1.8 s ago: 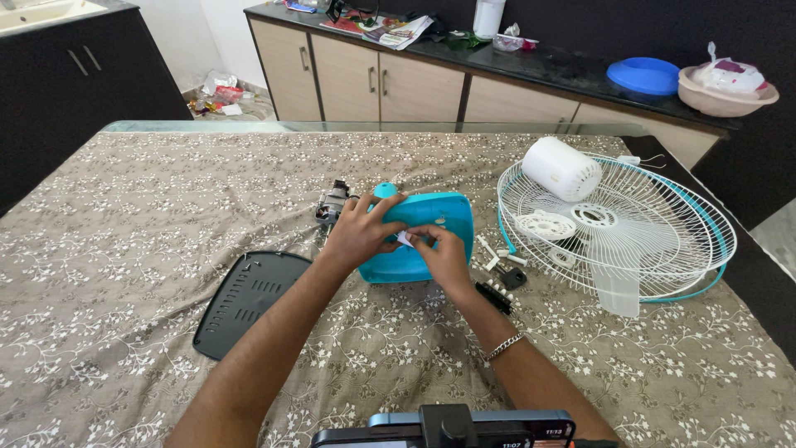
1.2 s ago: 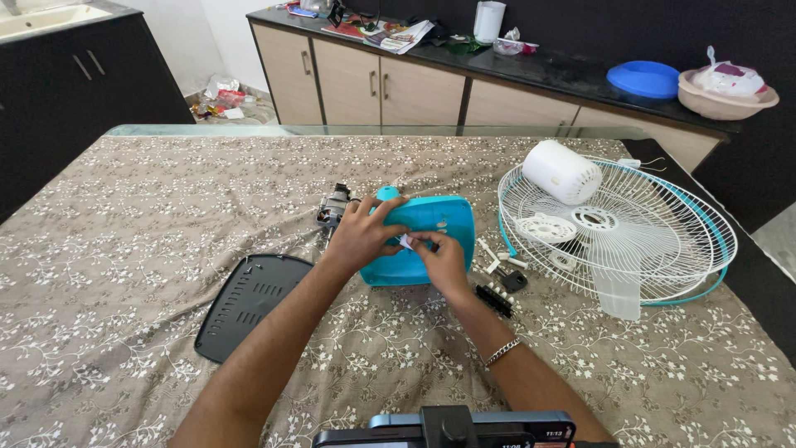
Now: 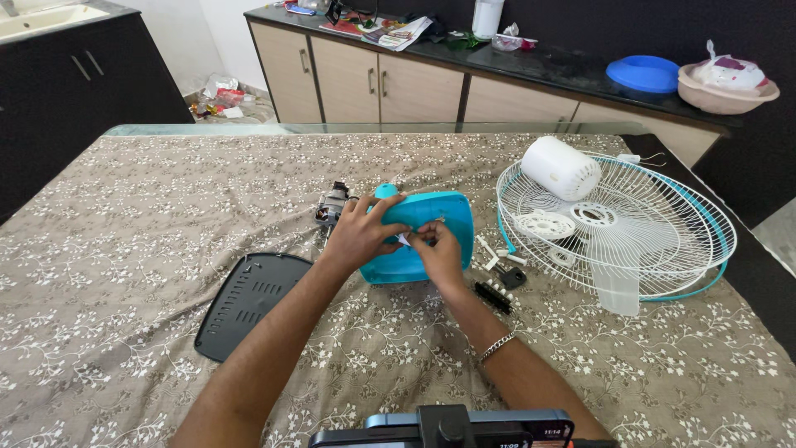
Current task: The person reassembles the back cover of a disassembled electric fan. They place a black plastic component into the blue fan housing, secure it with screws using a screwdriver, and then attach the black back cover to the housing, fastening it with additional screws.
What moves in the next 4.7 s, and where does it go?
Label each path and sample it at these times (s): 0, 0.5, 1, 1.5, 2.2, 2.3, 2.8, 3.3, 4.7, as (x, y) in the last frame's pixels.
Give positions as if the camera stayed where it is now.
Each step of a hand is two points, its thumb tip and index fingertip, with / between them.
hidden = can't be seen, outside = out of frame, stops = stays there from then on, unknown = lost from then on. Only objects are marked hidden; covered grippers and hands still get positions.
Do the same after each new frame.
green-handled screwdriver: hidden (479, 303) (477, 298) (458, 262) (416, 260) (416, 260) (411, 257) (410, 250) (408, 246)
right hand: (408, 234)/(419, 233) (457, 253)/(463, 251) (482, 311)/(484, 295) (459, 275)/(462, 261) (410, 265)/(418, 254) (413, 264)/(419, 254) (414, 264)/(411, 259) (412, 257)/(409, 249) (411, 272)/(397, 259)

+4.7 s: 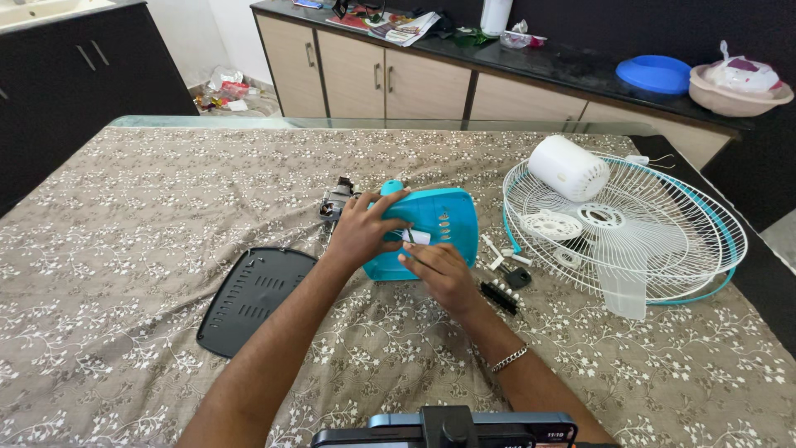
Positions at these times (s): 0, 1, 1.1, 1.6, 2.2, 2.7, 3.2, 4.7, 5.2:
right hand: (415, 269)/(402, 255) (411, 266)/(399, 253) (412, 269)/(396, 257) (414, 266)/(396, 253) (416, 259)/(406, 245) (413, 262)/(407, 246) (421, 266)/(412, 258) (405, 260)/(418, 257) (414, 257)/(429, 250)

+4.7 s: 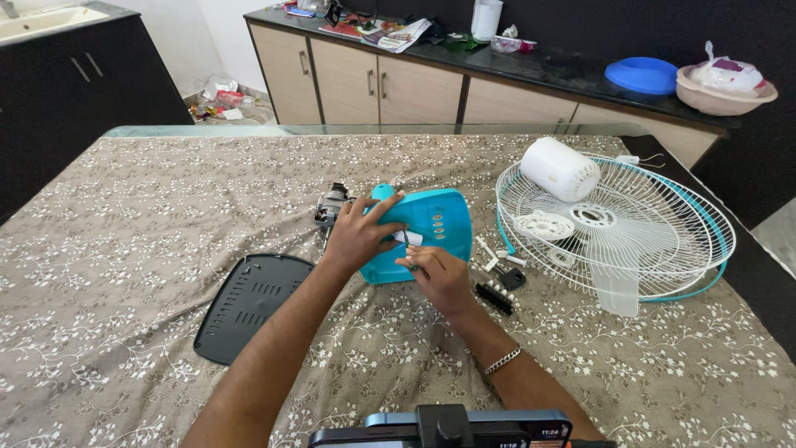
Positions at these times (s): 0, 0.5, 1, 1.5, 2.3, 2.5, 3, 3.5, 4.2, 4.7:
blue fan base housing: (415, 236) (415, 234) (416, 234) (414, 237) (397, 242) (403, 240) stops
green-handled screwdriver: (408, 250) (417, 249) (413, 271) (405, 293) (444, 300) stops
black switch block with white buttons: (495, 299) (495, 299) (495, 299) (495, 299) (496, 290) (496, 288) (497, 284) (498, 267) (442, 246) (439, 241)
left hand: (392, 244)/(400, 228) (388, 246)/(401, 227) (377, 225)/(374, 200) (373, 254)/(357, 233) (361, 250)/(340, 235) (368, 254)/(346, 237) (366, 253)/(345, 235) (367, 252)/(346, 233) (361, 262)/(343, 233) (362, 256)/(346, 234)
right hand: (400, 264)/(412, 260) (408, 260)/(423, 252) (400, 283)/(406, 264) (398, 305)/(394, 284) (461, 294)/(456, 272) (480, 295)/(485, 272) (495, 269)/(489, 267) (504, 252)/(479, 245) (433, 260)/(453, 228) (423, 253)/(444, 226)

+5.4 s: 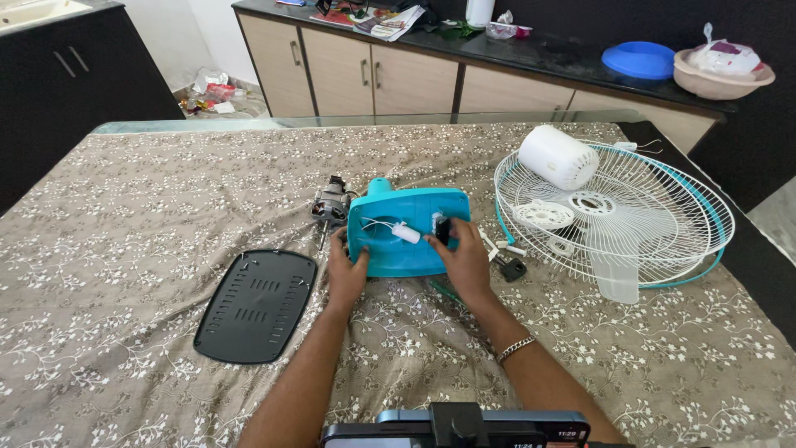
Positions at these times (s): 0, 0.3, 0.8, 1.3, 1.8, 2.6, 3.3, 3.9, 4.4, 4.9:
left hand: (365, 247)/(351, 227) (365, 247)/(350, 227) (366, 247)/(350, 228) (367, 248)/(351, 228) (362, 250)/(338, 228) (434, 236)/(432, 211) (427, 236)/(438, 210) stops
right hand: (426, 240)/(452, 220) (428, 240)/(452, 214) (425, 243)/(447, 216) (432, 240)/(450, 215) (451, 230)/(473, 221) (441, 246)/(464, 224) (443, 261)/(448, 246) (439, 259)/(445, 250) (428, 260)/(449, 249) (432, 259)/(449, 252)

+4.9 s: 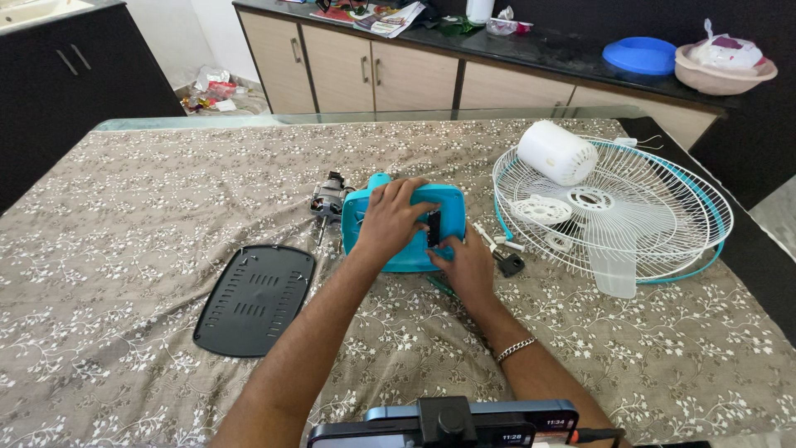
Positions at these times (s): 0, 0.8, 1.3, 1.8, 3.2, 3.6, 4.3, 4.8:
left hand: (424, 232)/(435, 207) (427, 227)/(433, 203) (316, 242)/(313, 232) (300, 285)/(297, 274) (409, 254)/(412, 247) (420, 223)/(420, 204) (428, 218)/(431, 208) (426, 216)/(429, 207)
right hand: (428, 255)/(445, 248) (433, 245)/(457, 232) (410, 260)/(423, 255) (403, 270)/(415, 271) (423, 254)/(416, 248) (444, 233)/(440, 228) (444, 217)/(438, 214) (436, 215)/(435, 212)

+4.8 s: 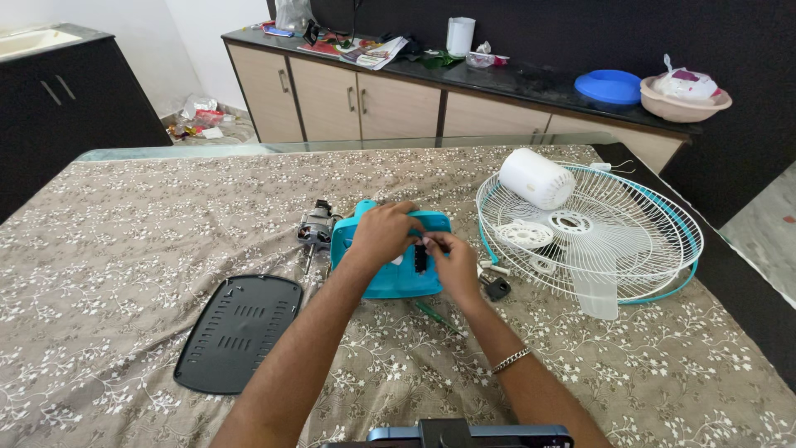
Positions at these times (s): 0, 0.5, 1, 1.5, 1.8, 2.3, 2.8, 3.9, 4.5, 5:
green-handled screwdriver: (432, 314) (432, 314) (432, 314) (432, 314) (432, 314) (432, 314) (431, 307) (454, 263) (455, 263) (461, 265)
right hand: (426, 242)/(426, 238) (425, 239)/(426, 234) (424, 238)/(424, 235) (424, 237)/(429, 237) (427, 237)/(431, 242) (420, 280)/(439, 290) (429, 323)/(435, 302) (455, 266)/(451, 257) (458, 269)/(455, 256) (466, 267)/(463, 254)

